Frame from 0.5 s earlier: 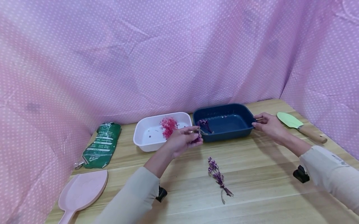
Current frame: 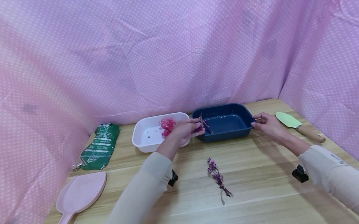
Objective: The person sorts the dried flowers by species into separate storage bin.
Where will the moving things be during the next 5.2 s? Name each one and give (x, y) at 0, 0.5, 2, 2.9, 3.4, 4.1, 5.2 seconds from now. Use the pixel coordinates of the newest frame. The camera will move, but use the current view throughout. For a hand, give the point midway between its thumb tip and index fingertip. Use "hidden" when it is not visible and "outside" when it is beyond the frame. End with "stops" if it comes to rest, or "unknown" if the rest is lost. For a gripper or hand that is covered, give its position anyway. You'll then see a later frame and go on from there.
small dark purple dried flower sprig: (201, 126) (208, 132) (208, 132) (208, 132) (208, 132) (208, 132) hidden
purple dried flower bunch tied with twine: (217, 177) (217, 177) (217, 177) (223, 174) (219, 175) (208, 160) (207, 126)
left hand: (200, 122) (199, 116) (205, 173) (224, 183) (218, 184) (210, 163) (209, 130)

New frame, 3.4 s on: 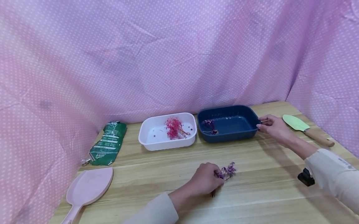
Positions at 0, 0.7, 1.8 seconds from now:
purple dried flower bunch tied with twine: (223, 175) (213, 160) (212, 127)
left hand: (222, 184) (214, 163) (214, 130)

